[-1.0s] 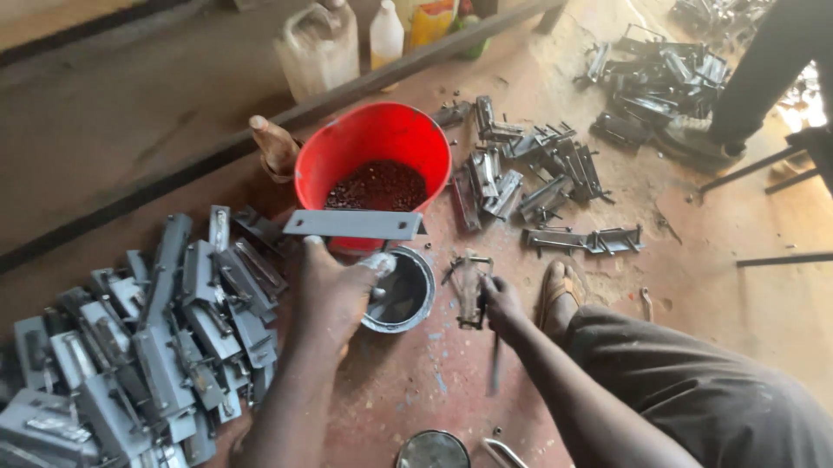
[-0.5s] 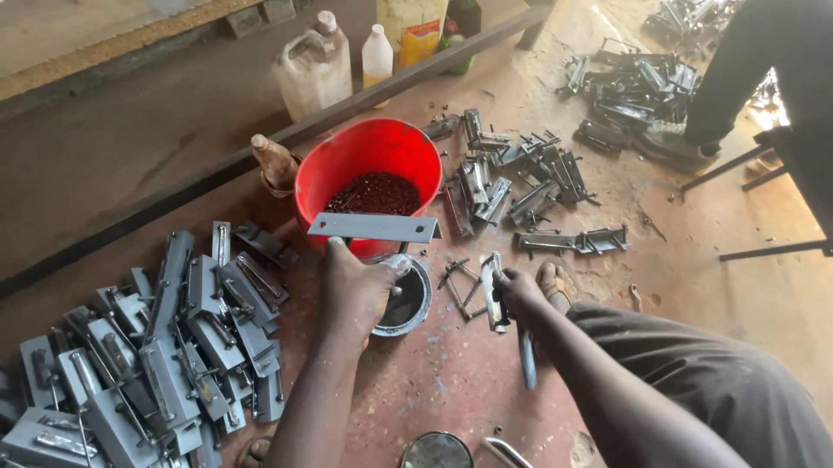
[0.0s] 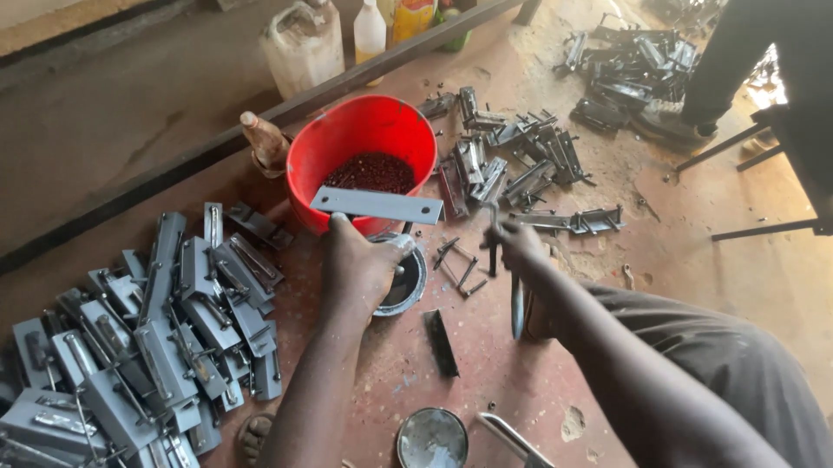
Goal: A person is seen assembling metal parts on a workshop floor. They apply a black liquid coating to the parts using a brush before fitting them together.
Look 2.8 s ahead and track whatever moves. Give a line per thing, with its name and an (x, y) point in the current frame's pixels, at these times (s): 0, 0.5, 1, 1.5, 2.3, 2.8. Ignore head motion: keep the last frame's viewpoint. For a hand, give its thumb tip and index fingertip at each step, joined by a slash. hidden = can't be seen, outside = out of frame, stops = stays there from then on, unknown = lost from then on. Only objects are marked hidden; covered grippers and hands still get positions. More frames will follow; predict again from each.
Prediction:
grey painted angle bracket with two holes: (376, 205) (395, 211) (402, 218) (407, 219) (417, 221) (418, 238)
metal bar with two long bolts: (495, 239) (483, 180) (457, 200) (446, 209) (422, 222) (421, 236)
grey paint-covered brush: (517, 296) (525, 259) (511, 266) (504, 271) (520, 279) (525, 282)
left hand: (403, 240)/(352, 219) (406, 266)/(364, 211) (411, 271)/(376, 217) (410, 272)/(379, 211) (421, 274)/(391, 212) (416, 286)/(386, 238)
right hand: (489, 224)/(488, 234) (480, 156)/(464, 173) (447, 178)/(441, 202) (434, 190)/(430, 213) (412, 223)/(424, 201) (414, 240)/(420, 231)

